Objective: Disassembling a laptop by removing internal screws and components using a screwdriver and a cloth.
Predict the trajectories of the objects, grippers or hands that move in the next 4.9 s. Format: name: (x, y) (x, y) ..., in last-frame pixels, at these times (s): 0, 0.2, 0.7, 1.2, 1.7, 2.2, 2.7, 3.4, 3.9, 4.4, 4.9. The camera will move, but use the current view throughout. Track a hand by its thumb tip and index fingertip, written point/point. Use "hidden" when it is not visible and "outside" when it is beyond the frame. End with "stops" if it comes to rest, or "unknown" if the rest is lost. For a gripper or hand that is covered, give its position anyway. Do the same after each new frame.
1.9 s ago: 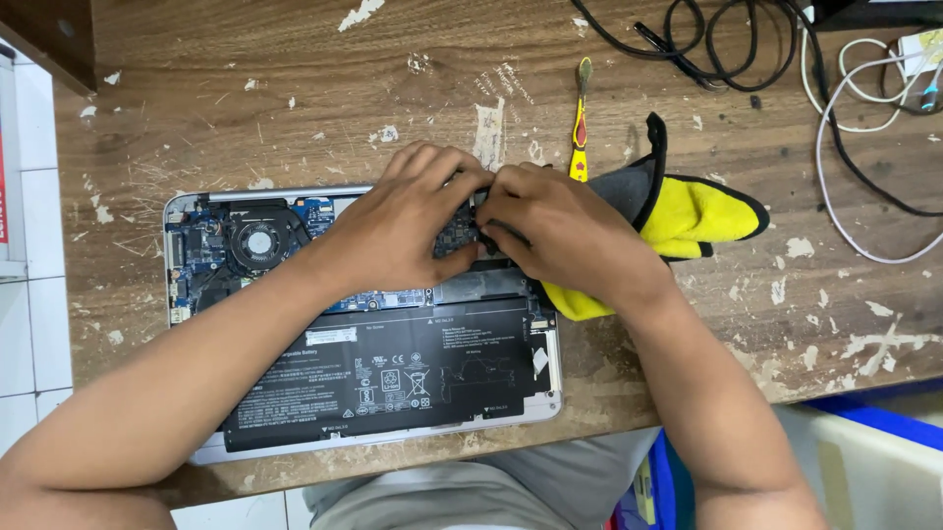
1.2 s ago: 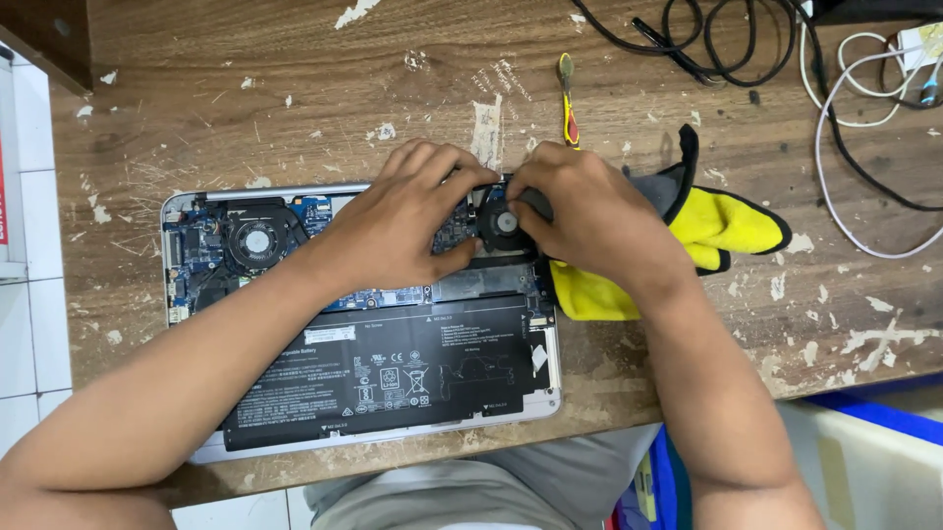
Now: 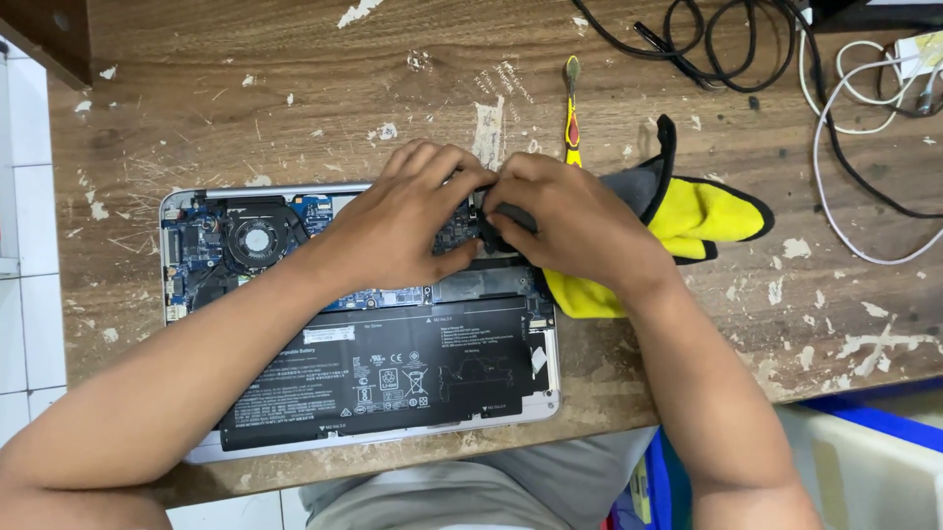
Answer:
yellow and grey microfiber cloth: (663, 221) (673, 218) (685, 222) (702, 218) (706, 221) (711, 224) (714, 225) (714, 228) (705, 224) stops
left hand: (478, 252)/(486, 193) (479, 254)/(494, 181) (478, 256)/(495, 180) (482, 252)/(496, 180) (483, 253)/(497, 179) (480, 250)/(518, 207) (486, 279)/(523, 256) (497, 279)/(526, 255) (500, 282)/(524, 258) (472, 266)/(480, 246) (465, 261)/(473, 253)
right hand: (492, 218)/(490, 212) (508, 241)/(499, 239) (520, 215)/(511, 210) (543, 239)/(530, 235) (543, 203)/(532, 202) (551, 190)/(545, 188) (558, 215)/(552, 203) (558, 197)/(556, 192) (551, 210)/(535, 207) (548, 225)/(533, 222) (544, 224)/(531, 222)

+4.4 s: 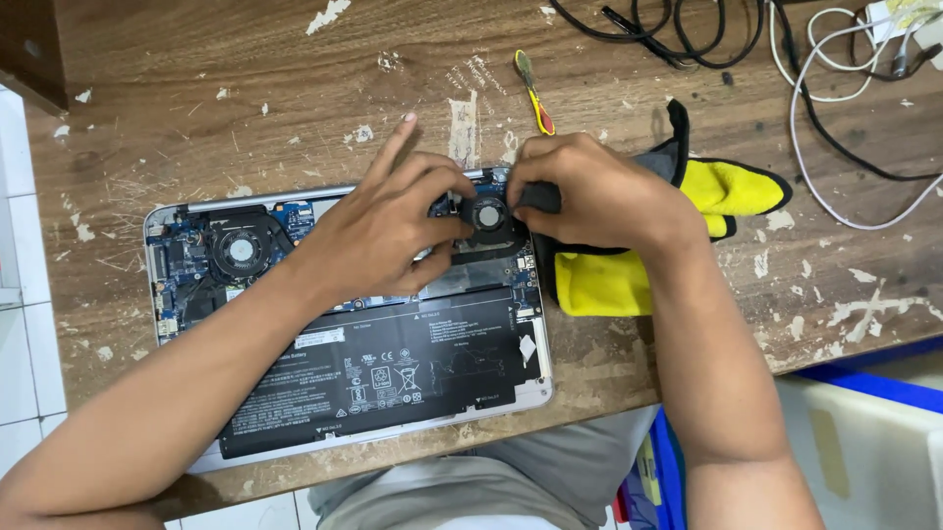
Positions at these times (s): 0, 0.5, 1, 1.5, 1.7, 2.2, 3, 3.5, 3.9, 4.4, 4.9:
left hand: (457, 259)/(464, 240) (450, 255)/(457, 246) (467, 264)/(507, 242) (464, 268)/(511, 243) (460, 272)/(510, 247) (469, 278)/(509, 248) (474, 263)/(503, 246) (471, 258)/(503, 242) (477, 271)/(507, 242) (479, 279)/(512, 241) (481, 280)/(509, 245)

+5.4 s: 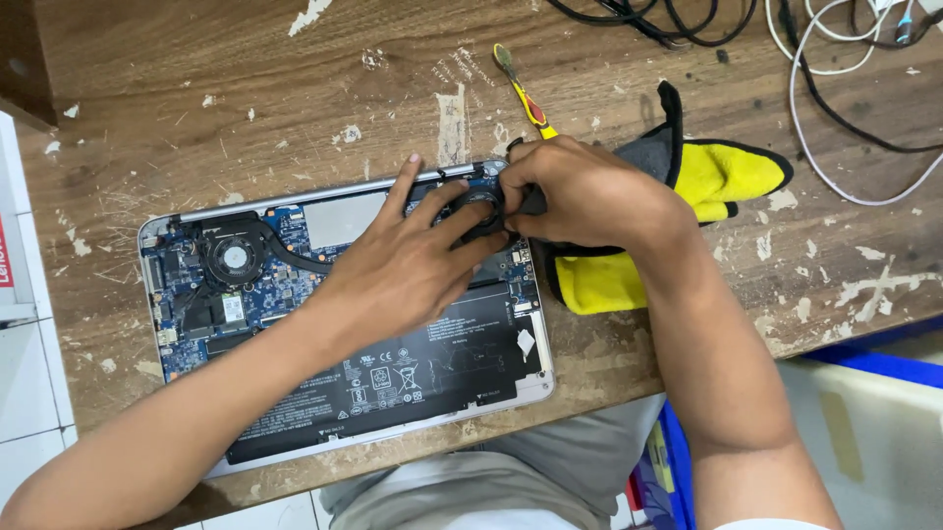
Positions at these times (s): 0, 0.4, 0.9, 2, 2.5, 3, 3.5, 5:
yellow and grey microfiber cloth: (678, 185) (678, 185) (677, 185) (677, 186) (678, 185) (678, 185) (643, 185) (658, 181)
left hand: (466, 276)/(503, 240) (474, 265)/(502, 237) (466, 243)/(481, 201) (443, 243)/(487, 196) (437, 240)/(446, 207) (440, 240)/(472, 179) (462, 237)/(451, 171) (454, 242)/(466, 190)
right hand: (520, 223)/(518, 219) (521, 225)/(521, 219) (519, 225)/(521, 215) (517, 225)/(520, 217) (519, 226)/(524, 217) (522, 222)/(517, 212) (479, 190)/(471, 183) (496, 198)/(488, 190)

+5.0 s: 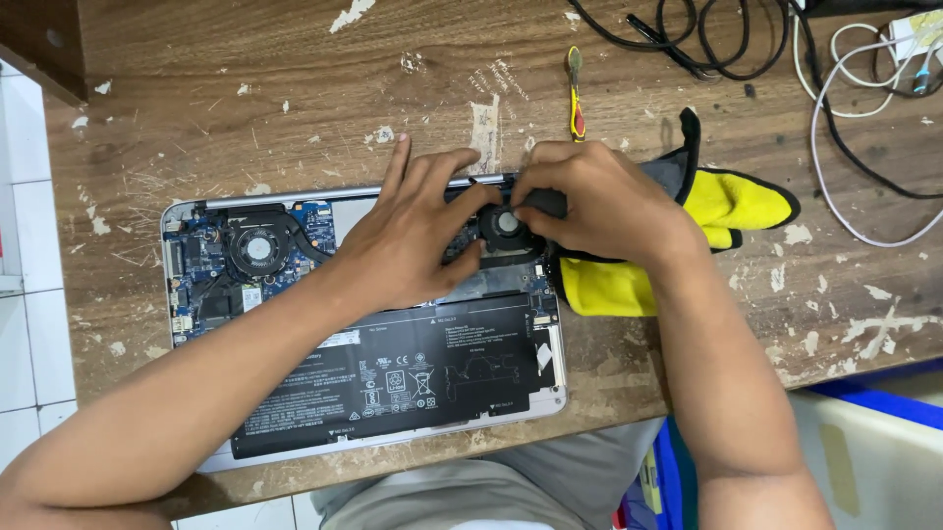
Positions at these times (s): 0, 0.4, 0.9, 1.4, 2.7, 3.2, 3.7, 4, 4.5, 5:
yellow and grey microfiber cloth: (687, 209) (709, 219) (734, 230) (717, 217) (697, 214) (692, 217) (686, 216) (680, 216) (673, 212) (661, 212)
left hand: (478, 252)/(495, 202) (487, 250)/(500, 205) (503, 274)/(519, 246) (513, 302)/(532, 251) (504, 294)/(525, 257) (503, 293)/(528, 257) (504, 286)/(528, 257) (502, 286)/(529, 255) (500, 287)/(528, 255) (497, 291)/(521, 259)
right hand: (523, 212)/(515, 203) (545, 207)/(538, 203) (583, 218)/(569, 216) (553, 214)/(549, 208) (545, 237)/(535, 237) (532, 213)/(520, 214) (528, 235)/(512, 236) (519, 232)/(509, 233) (511, 222)/(500, 225) (502, 224)/(491, 230)

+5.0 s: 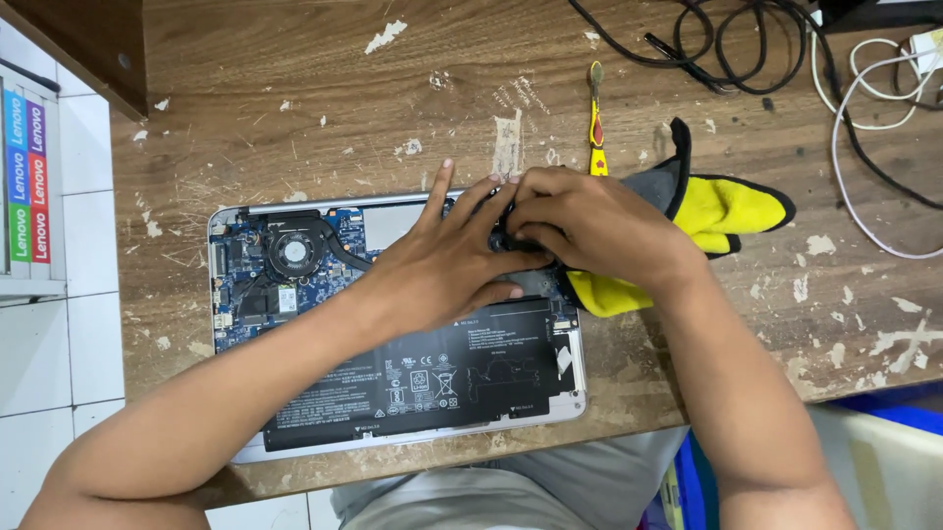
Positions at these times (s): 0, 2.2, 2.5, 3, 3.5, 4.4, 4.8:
yellow and grey microfiber cloth: (681, 218) (697, 217) (695, 215) (689, 214) (681, 207) (690, 203) (674, 200)
left hand: (519, 293)/(543, 263) (425, 3)/(401, 18) (459, 101)/(433, 12) (495, 280)/(503, 227) (487, 295)/(504, 248) (482, 287)/(496, 249) (486, 274)/(490, 214)
right hand: (525, 230)/(514, 235) (538, 237)/(537, 238) (540, 236)/(524, 232) (539, 232)/(525, 229) (534, 232)/(526, 230) (541, 224)/(532, 222) (524, 234)/(513, 227)

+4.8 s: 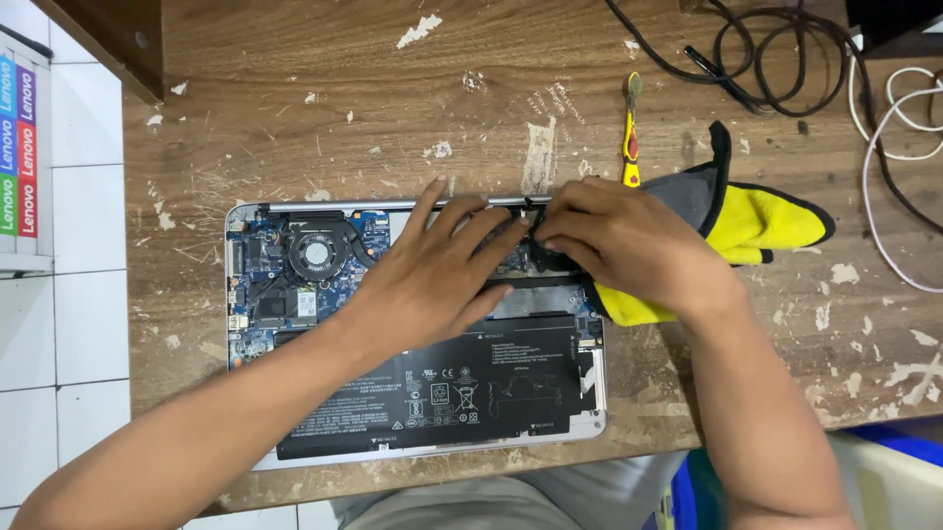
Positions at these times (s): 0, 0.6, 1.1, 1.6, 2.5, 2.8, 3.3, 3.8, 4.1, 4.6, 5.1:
yellow and grey microfiber cloth: (715, 225) (723, 229) (764, 243) (744, 245) stops
right hand: (554, 248)/(542, 240) (564, 247)/(552, 240) (609, 245)/(600, 238) (531, 241)/(529, 191) (525, 231)/(522, 211) (526, 225)/(523, 210) (530, 222)/(527, 207) (530, 220)/(527, 207) (531, 220)/(531, 209) (535, 220)/(535, 209) (546, 221)/(545, 216)

